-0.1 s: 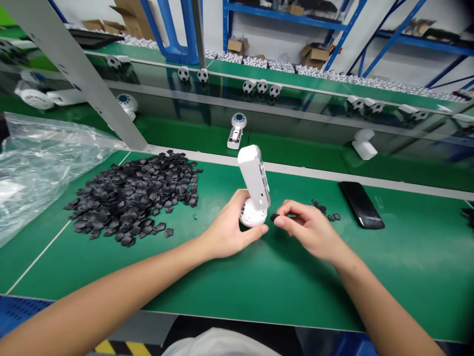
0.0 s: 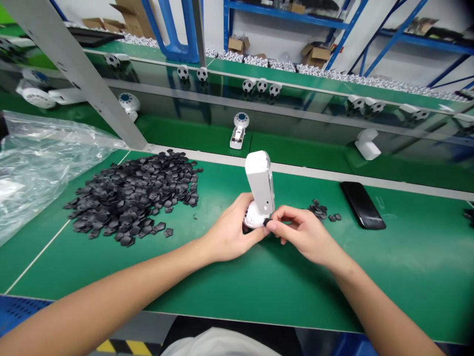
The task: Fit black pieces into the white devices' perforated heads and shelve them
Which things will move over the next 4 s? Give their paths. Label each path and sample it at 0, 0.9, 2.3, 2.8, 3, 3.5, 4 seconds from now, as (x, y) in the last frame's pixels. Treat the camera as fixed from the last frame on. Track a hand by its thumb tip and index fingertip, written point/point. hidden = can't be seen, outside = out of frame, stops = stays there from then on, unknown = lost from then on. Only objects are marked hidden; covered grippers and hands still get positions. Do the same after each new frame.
white handheld fan: (259, 192) (275, 201) (321, 111) stops
white handheld fan: (129, 107) (129, 107) (129, 107) (207, 108) (259, 109) hidden (327, 200)
left hand: (267, 229)/(265, 203) (276, 229)/(268, 210) (223, 109)/(209, 111) unknown
right hand: (267, 224)/(273, 230) (263, 225)/(264, 228) (308, 212)/(303, 212) (307, 193)/(299, 193) (309, 198)/(302, 198) (307, 193)/(301, 197) (304, 192)/(297, 196)

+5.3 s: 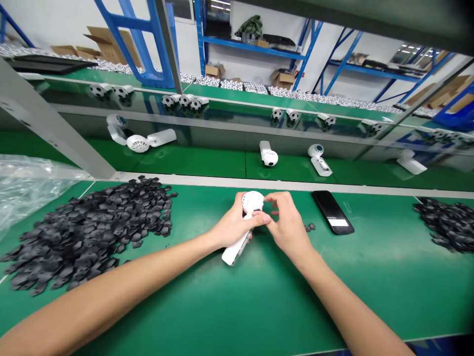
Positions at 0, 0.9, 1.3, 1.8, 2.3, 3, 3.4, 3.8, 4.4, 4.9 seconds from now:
white handheld fan: (243, 227) (243, 228) (243, 229) (250, 216) (258, 209) (260, 215) (259, 205) (256, 202) (250, 200) (251, 203)
small black plastic piece: hidden hidden hidden (282, 209) (270, 217) hidden hidden hidden hidden hidden
small black plastic piece: hidden hidden hidden hidden hidden hidden hidden hidden (271, 217) (259, 220)
left hand: (271, 219)/(255, 202) (262, 220)/(257, 200) (262, 219)/(256, 199) (265, 203)/(258, 189) (275, 232)/(261, 189) (276, 237)/(266, 197) (271, 217)/(260, 199) (266, 222)/(254, 187) (262, 224)/(255, 196) (264, 237)/(255, 197)
right hand: (259, 213)/(263, 202) (283, 223)/(283, 224) (281, 228)/(284, 231) (284, 209)/(288, 218) (272, 220)/(278, 231) (264, 226)/(278, 239) (296, 200)/(289, 208) (291, 207)/(302, 221) (274, 215)/(275, 227) (257, 224)/(264, 232)

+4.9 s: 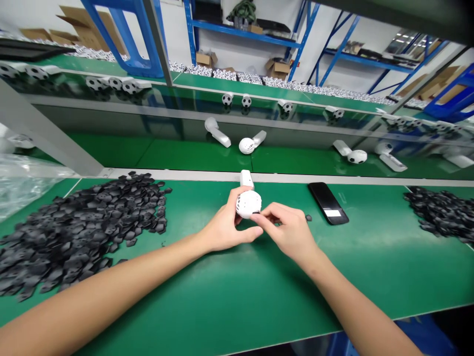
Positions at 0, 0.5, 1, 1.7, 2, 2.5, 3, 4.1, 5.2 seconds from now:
white handheld fan: (248, 197) (246, 199) (247, 200) (247, 200) (247, 201) (244, 190) (244, 188) (251, 195) (250, 196)
small black plastic piece: hidden hidden hidden hidden hidden (275, 205) (252, 215) hidden hidden
left hand: (261, 230)/(251, 191) (263, 228)/(251, 195) (263, 229)/(252, 196) (260, 221)/(251, 197) (260, 223)/(251, 197) (252, 224)/(248, 201) (258, 233)/(256, 203) (264, 238)/(258, 216) (259, 217)/(257, 205)
right hand: (254, 217)/(261, 224) (251, 219)/(264, 231) (252, 220)/(260, 232) (294, 206)/(304, 213) (293, 212)/(304, 217) (277, 206)/(278, 212) (250, 218)/(257, 225) (250, 225)/(260, 227) (283, 200)/(279, 203)

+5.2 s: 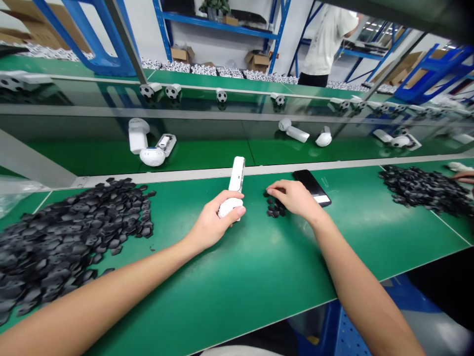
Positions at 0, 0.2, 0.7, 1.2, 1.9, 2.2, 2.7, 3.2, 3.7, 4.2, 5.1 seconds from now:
white handheld fan: (234, 190) (233, 190) (240, 194) (235, 191) (230, 182) (226, 188) (223, 184) (222, 183) (227, 183) (236, 193) (232, 170)
small black plastic piece: hidden hidden hidden hidden (247, 206) (245, 210) (246, 216) (245, 217) (241, 214) (238, 205) (234, 192)
left hand: (244, 209)/(242, 197) (242, 206)/(234, 180) (246, 212)/(237, 186) (247, 212)/(233, 181) (243, 216)/(238, 195) (241, 216)/(236, 197) (242, 215)/(236, 199) (241, 215)/(236, 201) (232, 209)/(239, 200) (252, 226)/(241, 199) (240, 199)/(232, 186)
right hand: (269, 191)/(266, 194) (266, 196)/(266, 196) (262, 185)/(264, 191) (258, 187)/(256, 187) (246, 211)/(249, 215) (244, 214)/(248, 221) (246, 218)/(248, 227) (246, 219)/(247, 227) (241, 217)/(247, 224) (239, 216)/(243, 220) (244, 196)/(249, 203)

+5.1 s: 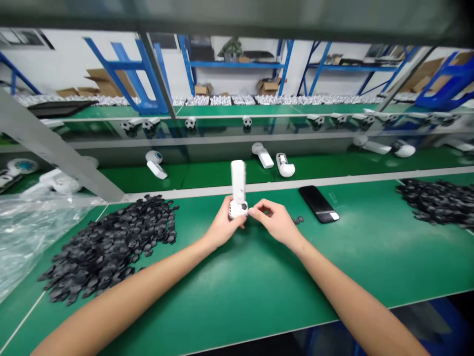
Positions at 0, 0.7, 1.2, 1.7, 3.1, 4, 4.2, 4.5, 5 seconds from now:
white handheld fan: (238, 191) (273, 166) stops
white handheld fan: (156, 164) (171, 163) (224, 159) (230, 216) (224, 227) (228, 227) (228, 227) (225, 226) (226, 222)
left hand: (248, 213)/(242, 202) (194, 160)/(185, 157) (235, 172)/(225, 163) (239, 210)/(254, 220) (241, 203)/(244, 209) (252, 215)/(244, 208) (250, 213)/(244, 208) (243, 205)/(243, 205) (240, 201)/(241, 197)
right hand: (251, 210)/(256, 217) (278, 193)/(279, 203) (279, 196)/(281, 203) (278, 217)/(276, 218) (247, 217)/(251, 223) (276, 209)/(276, 215) (276, 227)/(278, 228) (276, 229)/(279, 231) (260, 212)/(263, 218)

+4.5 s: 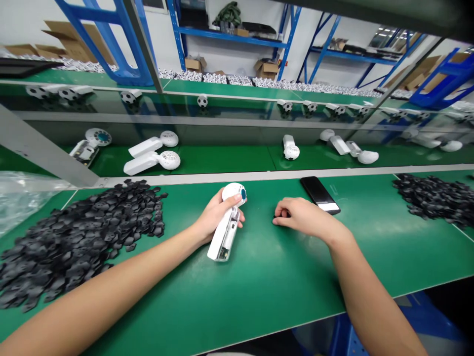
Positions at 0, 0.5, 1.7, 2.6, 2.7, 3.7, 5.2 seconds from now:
white handheld fan: (227, 222) (231, 219) (244, 208) (227, 193) (233, 197) (229, 192) (229, 187)
left hand: (244, 194)/(241, 194) (241, 190)/(241, 185) (264, 233)/(250, 192) (245, 212)/(230, 174) (248, 214)/(236, 178) (239, 205)/(229, 173) (245, 196)/(235, 185)
right hand: (276, 221)/(279, 222) (265, 202)/(266, 209) (247, 218)/(259, 226) (286, 212)/(283, 209) (286, 212)/(283, 209) (292, 214)/(287, 213) (293, 199)/(287, 199)

